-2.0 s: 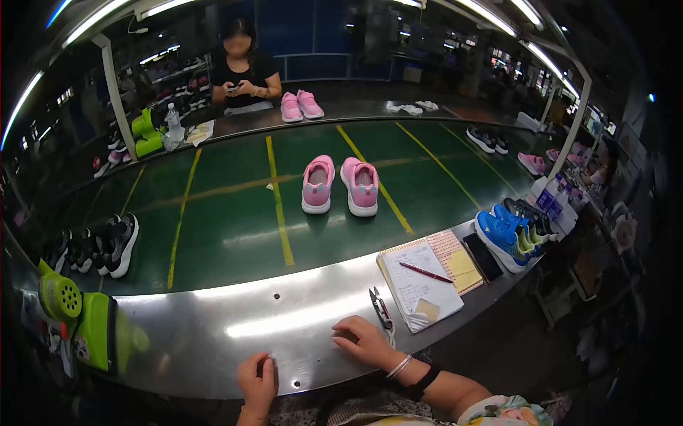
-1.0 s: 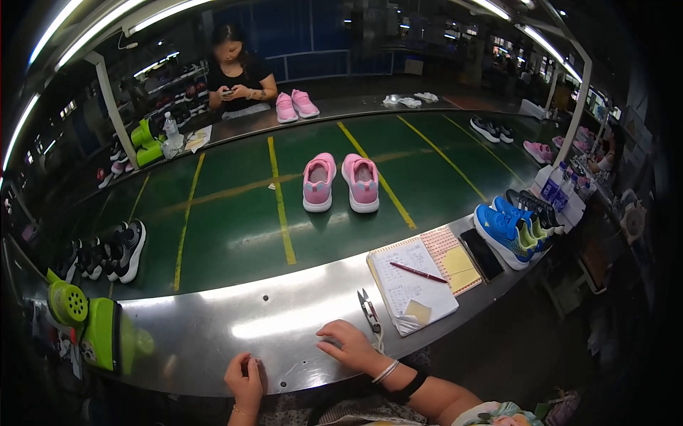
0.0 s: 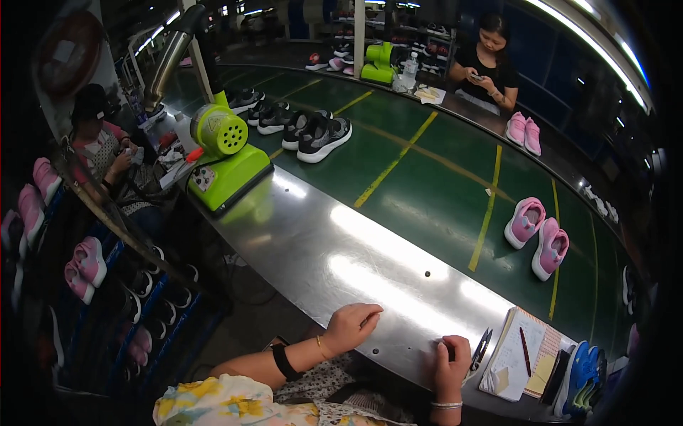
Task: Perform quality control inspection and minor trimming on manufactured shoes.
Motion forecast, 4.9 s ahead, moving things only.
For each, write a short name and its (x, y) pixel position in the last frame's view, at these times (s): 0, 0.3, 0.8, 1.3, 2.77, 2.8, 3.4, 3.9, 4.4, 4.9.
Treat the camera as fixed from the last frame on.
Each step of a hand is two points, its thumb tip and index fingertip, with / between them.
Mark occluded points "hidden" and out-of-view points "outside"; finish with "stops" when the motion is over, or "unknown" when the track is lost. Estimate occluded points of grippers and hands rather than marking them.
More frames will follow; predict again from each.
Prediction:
right hand: (441, 347)/(445, 342) (443, 345)/(446, 341) (448, 345)/(449, 340) (448, 344)/(449, 341) (446, 339)/(446, 338) (445, 339)/(446, 338) (442, 339)/(443, 338) (441, 338)/(440, 339) (440, 337)/(443, 332) (443, 336)/(450, 329)

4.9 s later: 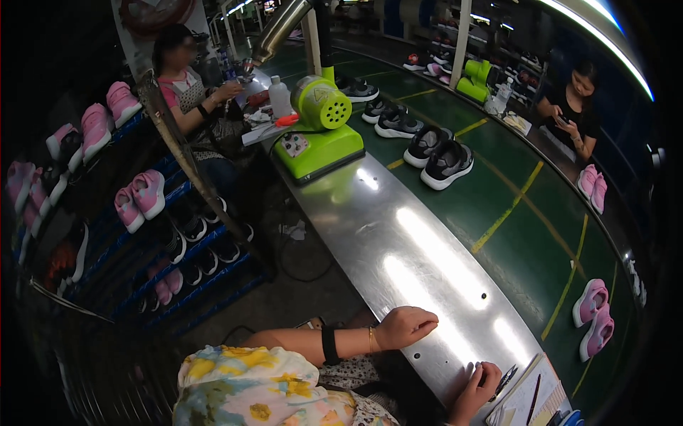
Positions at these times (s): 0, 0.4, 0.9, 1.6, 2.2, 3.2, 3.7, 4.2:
large black striped sneaker, right foot: (448, 164) (448, 164) (462, 168) (470, 168) (528, 344) (490, 336) (489, 327) (489, 322)
large black striped sneaker, left foot: (425, 146) (425, 146) (446, 141) (443, 146) (532, 299) (473, 307) (484, 289) (480, 281)
left hand: (434, 325)/(434, 322) (415, 318)/(423, 311) (431, 186)/(443, 160) (422, 203)/(422, 182) (446, 328)/(454, 308) (427, 323)/(429, 294) (423, 321)/(427, 297) (423, 319)/(424, 298)
right hand: (476, 369)/(483, 364) (472, 367)/(474, 367) (467, 368)/(468, 370) (464, 361)/(465, 365) (469, 358)/(471, 358) (482, 372)/(486, 357) stops

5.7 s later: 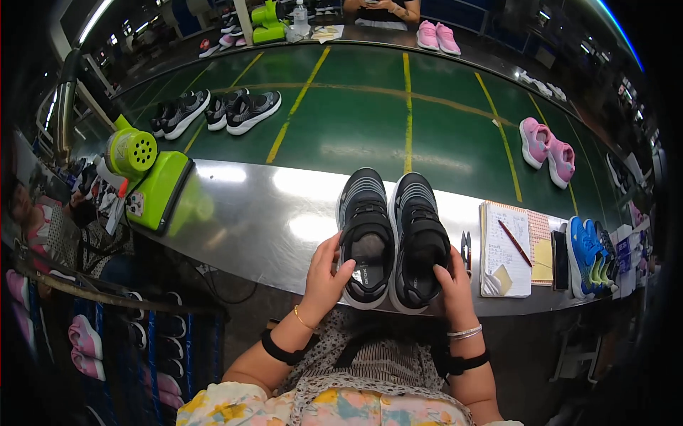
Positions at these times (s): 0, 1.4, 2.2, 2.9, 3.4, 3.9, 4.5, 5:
large black striped sneaker, right foot: (418, 243) (415, 244) (359, 245) (143, 353) (124, 369) (84, 341) (86, 333) (86, 333)
large black striped sneaker, left foot: (365, 239) (323, 235) (309, 230) (145, 408) (143, 412) (74, 363) (90, 365) (90, 365)
small black striped sneaker, right foot: (254, 111) (254, 111) (254, 111) (254, 111) (254, 111) (254, 111) (254, 111) (286, 108)
small black striped sneaker, left foot: (223, 109) (223, 109) (223, 109) (223, 109) (223, 109) (223, 109) (223, 109) (256, 102)
left hand: (351, 262)/(339, 235) (287, 257)/(291, 238) (359, 304)/(350, 272) (167, 340)/(172, 340) (139, 368)/(135, 384) (100, 359)/(87, 357) (171, 251)/(164, 230) (267, 136)/(266, 109)
right hand: (436, 268)/(444, 244) (419, 278)/(420, 257) (406, 258)/(411, 238) (403, 252)/(409, 227) (396, 252)/(403, 226) (398, 254)/(405, 228) (397, 259)/(404, 236) (384, 250)/(390, 232)

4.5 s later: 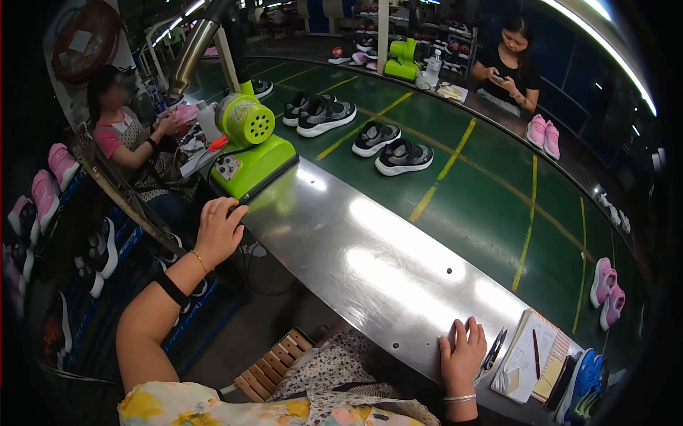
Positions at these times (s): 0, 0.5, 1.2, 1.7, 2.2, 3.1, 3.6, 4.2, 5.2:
small black striped sneaker, right foot: (404, 158) (412, 157) (408, 163) (481, 307) (467, 325) (475, 303) (475, 305) (475, 301) (439, 317)
small black striped sneaker, left foot: (376, 138) (388, 133) (391, 147) (462, 260) (414, 295) (437, 278) (437, 278) (438, 275) (422, 261)
left hand: (239, 229)/(245, 207) (381, 171)/(390, 144) (381, 167)/(373, 154) (422, 300)/(420, 278) (387, 290)/(393, 263) (399, 306)/(408, 271) (399, 311)/(408, 274) (403, 313)/(408, 275) (432, 300)/(420, 250)
right hand: (442, 344)/(459, 326) (437, 331)/(450, 317) (432, 325)/(448, 312) (450, 327)/(469, 314) (452, 325)/(462, 312) (443, 337)/(478, 321) (440, 342)/(479, 323) (438, 343)/(478, 321) (441, 355)/(455, 329)

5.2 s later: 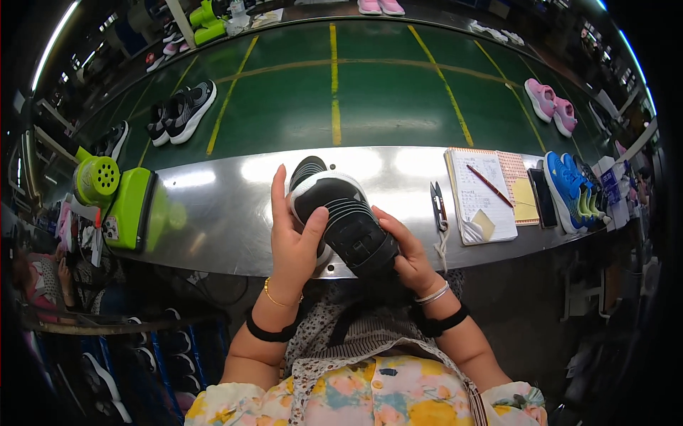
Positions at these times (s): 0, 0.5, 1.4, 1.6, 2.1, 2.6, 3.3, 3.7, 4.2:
small black striped sneaker, right foot: (344, 222) (335, 220) (345, 221) (350, 222) (354, 220) (355, 219) (356, 219) (359, 219) (352, 219)
thread snips: (439, 206) (425, 199) (385, 251) (389, 250) (389, 247) (390, 246) (390, 244) (391, 247) (418, 203)
left hand: (327, 210)/(289, 172) (312, 204)/(289, 178) (334, 208)/(322, 160) (340, 207)/(330, 157) (344, 202)/(338, 154) (345, 199)/(340, 153) (345, 197)/(341, 151) (351, 198)/(345, 152) (339, 193)/(334, 153)
right hand: (391, 250)/(383, 218) (437, 209)/(437, 196) (402, 265)/(394, 241) (404, 264)/(395, 240) (402, 260)/(395, 238) (403, 260)/(397, 238) (408, 257)/(401, 235) (405, 259)/(399, 237) (396, 257)/(411, 201)

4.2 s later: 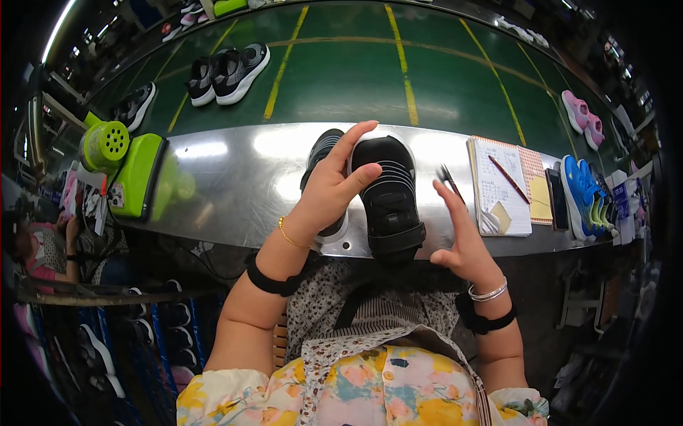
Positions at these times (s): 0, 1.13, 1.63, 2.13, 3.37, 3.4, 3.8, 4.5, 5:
small black striped sneaker, right foot: (387, 196) (420, 197) (415, 194) (414, 184) (395, 198) (396, 198) (397, 198) stops
small black striped sneaker, left foot: (321, 152) (347, 192) (349, 192) (341, 177) (328, 200) (329, 200) (330, 200) (331, 199) (327, 195)
left hand: (379, 168)/(372, 128) (325, 222)/(338, 199) (325, 221)/(336, 196) (321, 214)/(319, 178) (291, 195)/(301, 184) (290, 195)/(301, 186) (294, 205)/(307, 195) (300, 216)/(300, 190) (304, 248)/(293, 193)
right hand: (423, 240)/(443, 185) (431, 223)/(414, 205) (428, 225)/(413, 205) (421, 231)/(424, 191) (432, 208)/(429, 190) (435, 206)/(430, 190) (435, 215)/(424, 203) (428, 236)/(431, 206) (422, 254)/(436, 205)

